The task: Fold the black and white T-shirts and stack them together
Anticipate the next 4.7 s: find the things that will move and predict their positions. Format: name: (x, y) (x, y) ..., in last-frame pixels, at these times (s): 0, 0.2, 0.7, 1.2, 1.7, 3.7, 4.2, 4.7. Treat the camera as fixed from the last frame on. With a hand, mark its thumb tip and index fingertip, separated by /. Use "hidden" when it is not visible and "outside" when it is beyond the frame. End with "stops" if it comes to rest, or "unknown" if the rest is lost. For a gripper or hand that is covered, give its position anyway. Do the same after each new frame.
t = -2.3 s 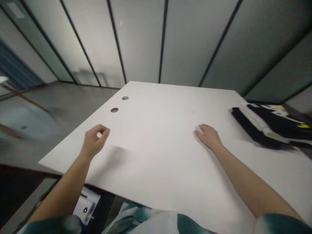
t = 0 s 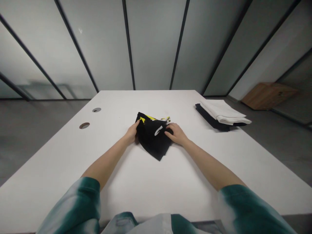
black T-shirt with yellow and white print: (154, 135) (149, 134) (156, 139) (151, 130) (150, 130) hidden (87, 140) hidden
left hand: (140, 120)/(144, 123) (131, 121)/(131, 119) (151, 133)/(148, 134) (125, 119)/(122, 117) (150, 139)/(144, 130) unknown
right hand: (165, 132)/(164, 129) (164, 135)/(162, 131) (156, 148)/(157, 139) (184, 115)/(181, 116) (164, 135)/(164, 133) (182, 129)/(180, 130) (182, 129)/(180, 131) (206, 117)/(204, 114)

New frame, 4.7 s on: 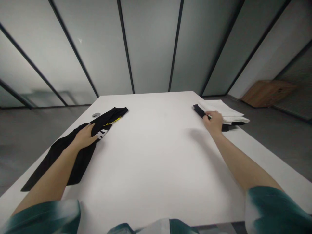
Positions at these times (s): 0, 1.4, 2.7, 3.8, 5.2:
cream-white T-shirt: (223, 111) (144, 125) (155, 132) (155, 127) (151, 131)
right hand: (204, 117)/(202, 115) (168, 128)/(167, 130) (193, 118)/(194, 117) (181, 117)/(181, 120) (173, 107)/(165, 110)

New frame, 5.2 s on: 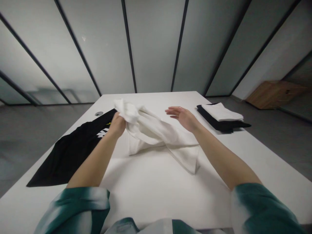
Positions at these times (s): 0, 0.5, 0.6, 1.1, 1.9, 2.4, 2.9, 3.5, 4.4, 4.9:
cream-white T-shirt: (155, 132) (116, 141) (110, 142) (96, 146) (90, 149) stops
white T-shirt: (222, 112) (222, 112) (222, 112) (222, 112) (220, 110) (154, 123) (159, 128) (164, 135) (161, 127) (158, 136)
right hand: (176, 107)/(168, 110) (188, 121)/(188, 124) (187, 122)/(186, 125) (186, 124)/(185, 127) (214, 114)/(215, 115) (169, 125)/(167, 127) (174, 126)/(172, 125) (165, 131)/(164, 133) (168, 132)/(168, 129) (165, 135)/(163, 133)

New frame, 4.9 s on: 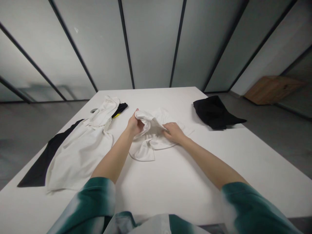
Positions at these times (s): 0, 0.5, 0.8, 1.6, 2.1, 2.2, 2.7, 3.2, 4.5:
white T-shirt: (155, 133) (158, 135) (157, 137) (116, 130) (97, 127) (80, 134) (83, 139) stops
black T-shirt with pink print: (215, 112) (215, 112) (215, 112) (215, 112) (215, 112) (215, 112) (219, 111) (207, 104) (149, 118)
left hand: (139, 107)/(142, 114) (154, 128)/(153, 118) (153, 124)/(156, 124) unknown
right hand: (163, 132)/(161, 129) (172, 119)/(169, 119) (165, 121)/(160, 122) (177, 118)/(176, 123) (174, 123)/(175, 128) (174, 123)/(175, 128) (194, 112)/(196, 107) (203, 105)/(207, 102) (187, 115)/(188, 110)

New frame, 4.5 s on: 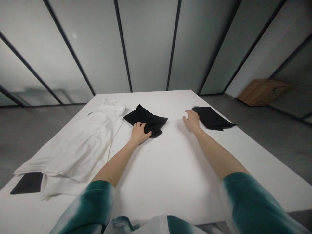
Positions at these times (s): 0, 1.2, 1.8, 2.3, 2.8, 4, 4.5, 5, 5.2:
black T-shirt with pink print: (146, 121) (150, 120) (150, 123) (151, 128) (149, 128) hidden hidden (78, 138) (77, 138)
left hand: (151, 132)/(146, 125) (117, 121)/(113, 118) (144, 125)/(146, 126) (129, 116)/(130, 121) (132, 124)/(136, 121) unknown
right hand: (183, 117)/(184, 112) (189, 112)/(186, 112) (158, 133)/(159, 120) (168, 121)/(167, 120) (171, 124)/(169, 120) (183, 113)/(182, 117) (179, 124)/(177, 126) stops

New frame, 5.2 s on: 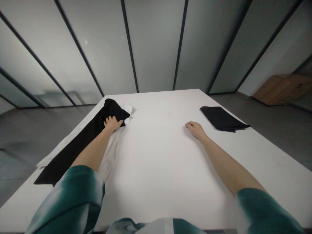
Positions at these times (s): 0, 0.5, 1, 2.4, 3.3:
black T-shirt with pink print: (88, 136) (84, 148) stops
plain black T-shirt: (223, 119) (223, 119) (216, 118) (159, 126) (162, 123)
left hand: (122, 121)/(115, 117) (151, 130)/(150, 126) (151, 130)/(150, 126) (139, 120)/(141, 121) (144, 125)/(145, 126)
right hand: (187, 125)/(184, 127) (198, 122)/(198, 119) (198, 124)/(198, 121) (184, 124)/(180, 126) (182, 128)/(179, 128)

